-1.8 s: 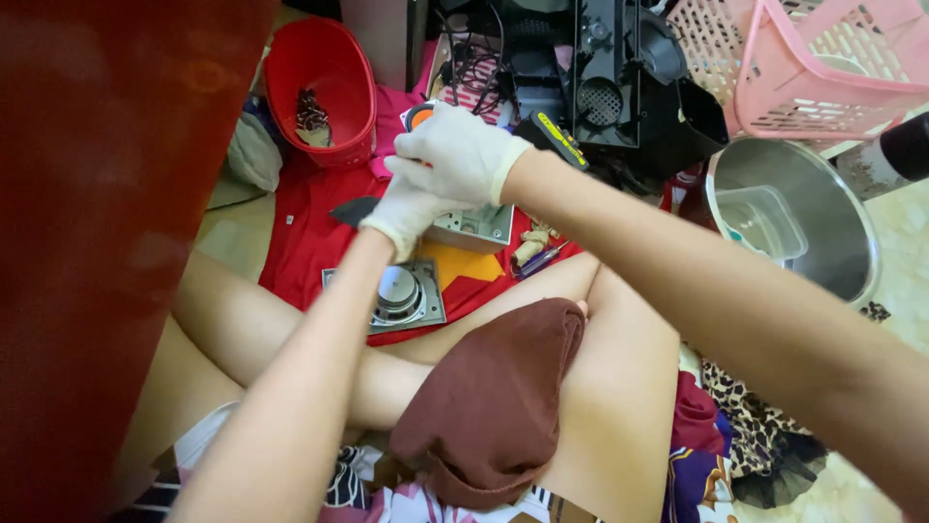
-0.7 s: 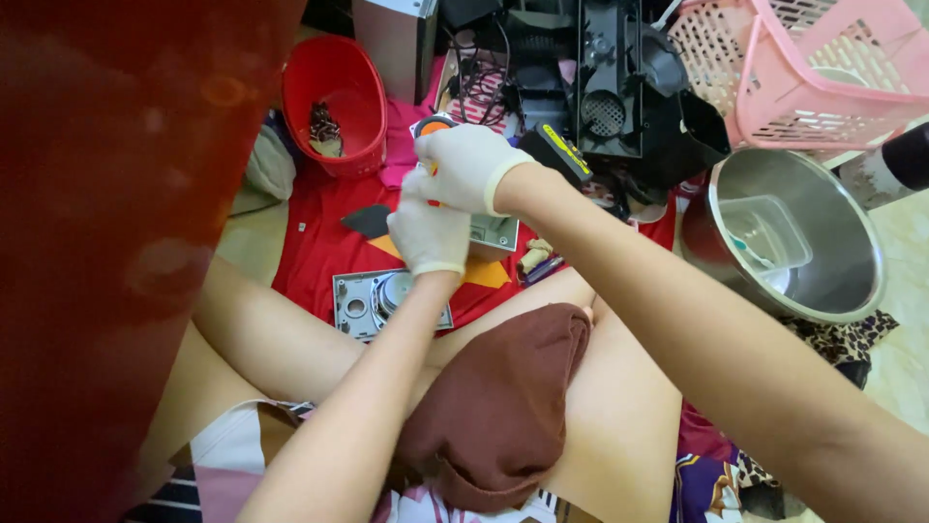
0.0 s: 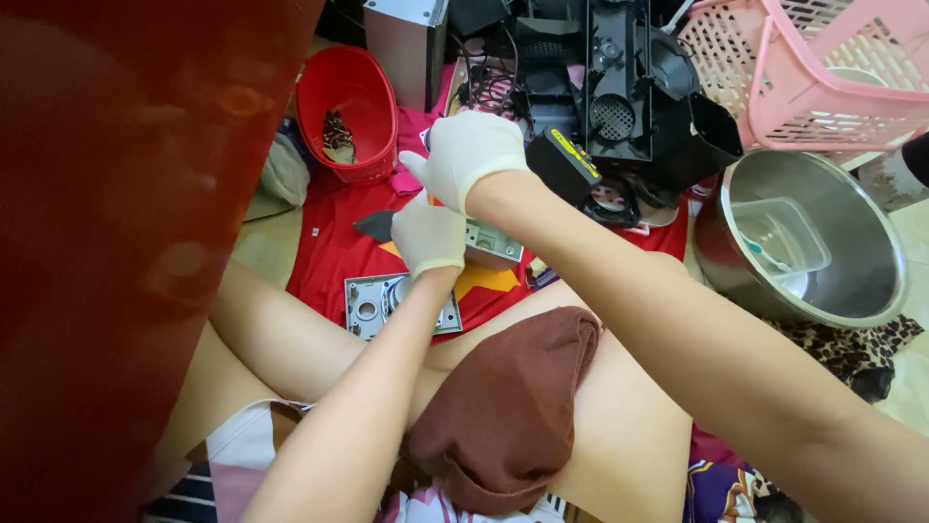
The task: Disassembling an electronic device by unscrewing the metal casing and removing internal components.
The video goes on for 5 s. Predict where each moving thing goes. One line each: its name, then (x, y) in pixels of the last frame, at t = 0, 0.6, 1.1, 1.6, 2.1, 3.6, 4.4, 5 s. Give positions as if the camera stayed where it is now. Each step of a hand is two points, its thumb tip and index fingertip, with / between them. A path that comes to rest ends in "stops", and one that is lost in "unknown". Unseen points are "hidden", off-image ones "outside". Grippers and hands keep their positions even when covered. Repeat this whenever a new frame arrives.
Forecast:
left hand: (446, 216)/(442, 226) (464, 202)/(442, 189) (459, 201)/(440, 204) (468, 193)/(444, 202) (464, 194)/(444, 205) (460, 206)/(441, 216) (461, 205)/(442, 219) (467, 206)/(449, 219)
right hand: (405, 167)/(442, 163) (408, 185)/(446, 180) (428, 199)/(459, 196) (448, 189)/(439, 177) (415, 174)/(460, 172) (446, 172)/(446, 171) (445, 165)/(450, 161) (409, 174)/(458, 161)

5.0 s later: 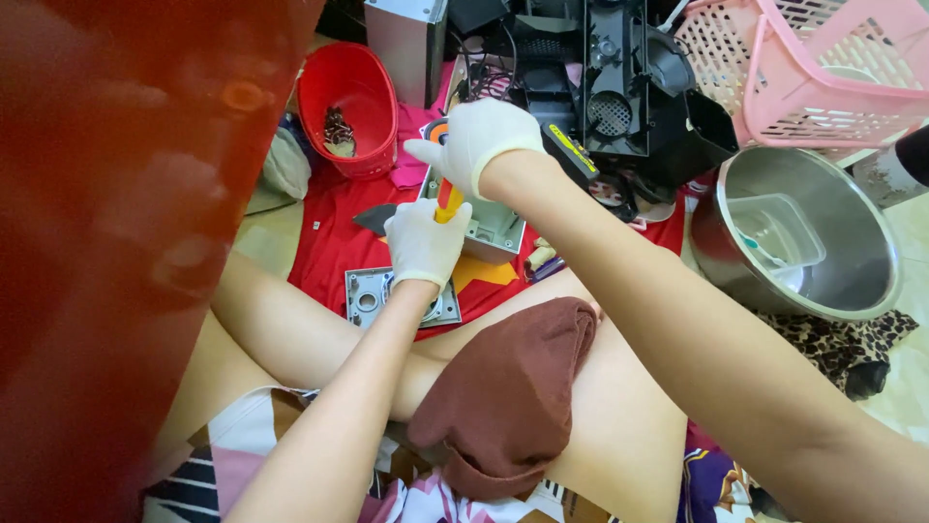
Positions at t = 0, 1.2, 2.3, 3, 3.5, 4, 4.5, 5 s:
yellow and red handled screwdriver: (447, 202) (493, 210) (549, 248) (574, 240) (570, 241) stops
left hand: (470, 206)/(453, 219) (407, 252)/(398, 232) (417, 262)/(409, 249) (414, 257)/(407, 263) (440, 271)/(423, 270) (417, 257)/(413, 262) (375, 175)/(378, 194) (394, 198)/(376, 178)
right hand: (415, 174)/(462, 162) (484, 200)/(502, 178) (590, 232)/(593, 240) (634, 235)/(613, 243) (631, 235)/(611, 242) (628, 237)/(607, 244) (623, 240)/(605, 245) (618, 234)/(601, 239)

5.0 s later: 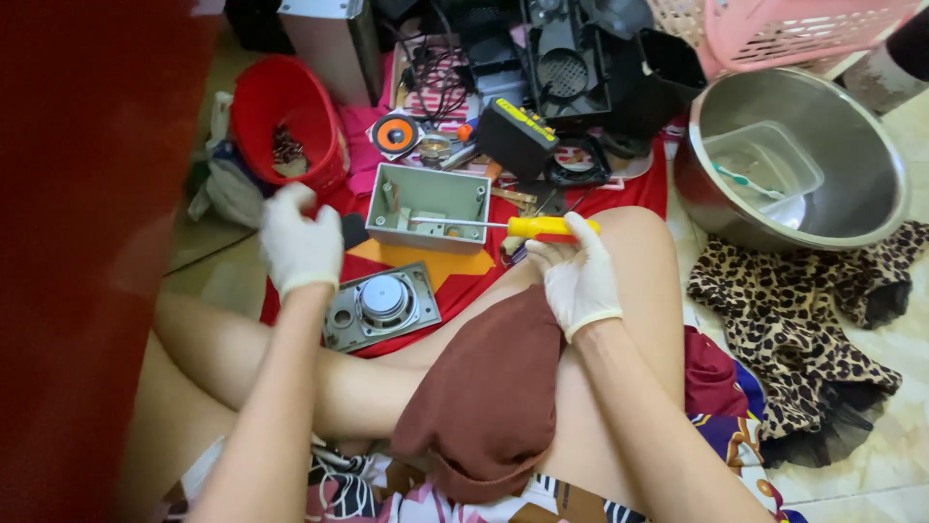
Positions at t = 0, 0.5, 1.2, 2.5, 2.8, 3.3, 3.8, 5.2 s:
yellow and red handled screwdriver: (523, 227) (523, 225) (493, 249) (462, 306) (429, 283) (389, 260) (399, 282) (366, 289)
grey front panel with speaker driver: (379, 307) (395, 301) (404, 297) (392, 299) (390, 299) (388, 301) (386, 304) (373, 317)
left hand: (337, 215)/(316, 197) (393, 316)/(394, 272) (382, 323)/(376, 285) (371, 314)/(350, 287) (369, 315)/(350, 291) (361, 311)/(346, 298) (355, 314)/(342, 304) (360, 322)/(345, 308)
right hand: (575, 213)/(563, 220) (576, 211)/(566, 219) (526, 224)/(533, 226) (464, 283)/(475, 279) (408, 285)/(412, 272) (377, 290)/(382, 259) (392, 283)/(416, 245) (351, 313)/(366, 278)

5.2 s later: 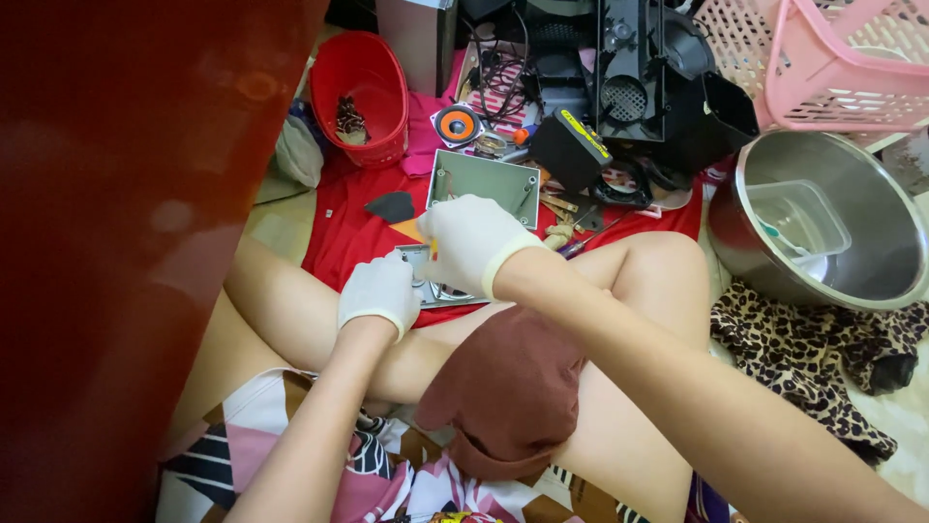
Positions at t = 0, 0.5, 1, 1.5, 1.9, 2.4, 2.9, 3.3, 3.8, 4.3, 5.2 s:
yellow and red handled screwdriver: (434, 253) (448, 261) (445, 262) (429, 221) (439, 237) (451, 256) (458, 260) (465, 247) (456, 242) (453, 261) (458, 251)
grey front panel with speaker driver: (430, 283) (441, 278) (411, 259) (458, 287) (406, 252) (466, 282) (467, 278) (467, 277) (471, 284) (473, 279) (468, 275)
left hand: (409, 288)/(394, 274) (426, 289)/(412, 255) (474, 273)/(468, 268) (456, 260)/(458, 246) (479, 276)/(458, 265) (470, 269)/(465, 261) (476, 269)/(467, 265) (488, 269)/(476, 240) (471, 271)/(470, 252) (477, 270)/(468, 259) (477, 262)/(476, 266)
right hand: (419, 272)/(433, 243) (469, 273)/(437, 257) (471, 266)/(427, 253) (405, 242)/(458, 231) (433, 246)/(461, 238) (443, 251)/(434, 221) (440, 241)/(477, 221) (462, 247)/(462, 213) (438, 255)/(449, 216) (451, 246)/(466, 230) (437, 220)/(472, 211)

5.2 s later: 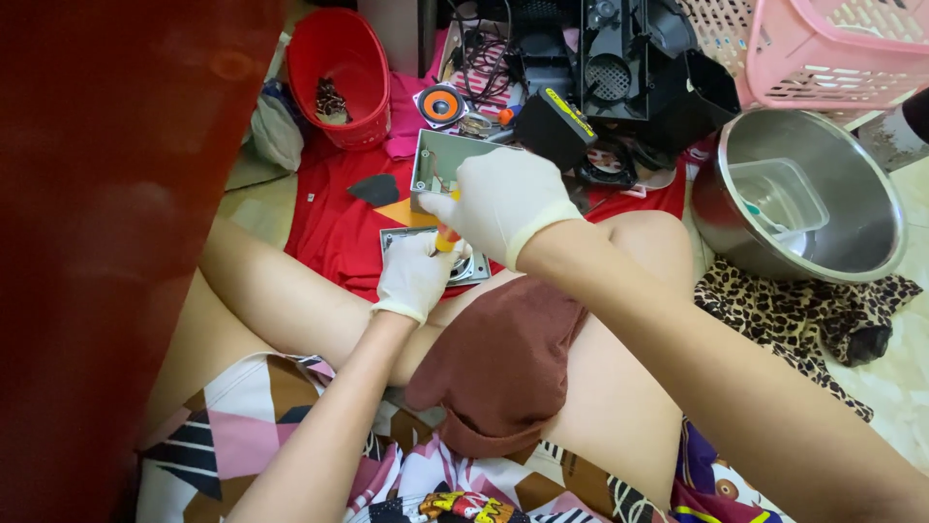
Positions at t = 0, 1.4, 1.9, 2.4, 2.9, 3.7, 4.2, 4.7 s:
right hand: (424, 205)/(459, 196) (438, 223)/(454, 193) (435, 222)/(468, 199) (434, 222)/(450, 199) (417, 236)/(434, 188) (440, 235)/(448, 197) (432, 236)/(435, 178) (429, 238)/(432, 180)

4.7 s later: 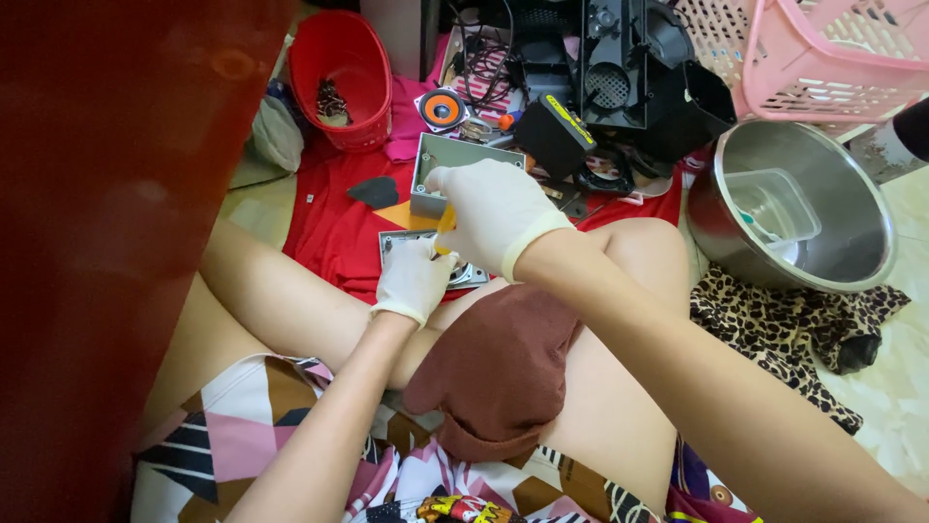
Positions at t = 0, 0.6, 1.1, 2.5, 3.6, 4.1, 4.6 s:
yellow and red handled screwdriver: (443, 231) (448, 245) (448, 222) (519, 260) (523, 256) (550, 242) (548, 232)
grey front panel with speaker driver: (459, 270) (457, 265) (457, 266) (437, 255) stops
left hand: (452, 257)/(453, 254) (458, 258)/(454, 261) (453, 258)/(451, 261) (413, 273)/(406, 263) (409, 262)/(411, 265) (344, 145)/(340, 138) (356, 170)/(353, 157)
right hand: (429, 239)/(433, 181) (435, 227)/(431, 182) (427, 231)/(432, 171) (520, 239)/(527, 227) (547, 228)/(555, 225) (584, 216)/(580, 219) (588, 212)/(582, 211)

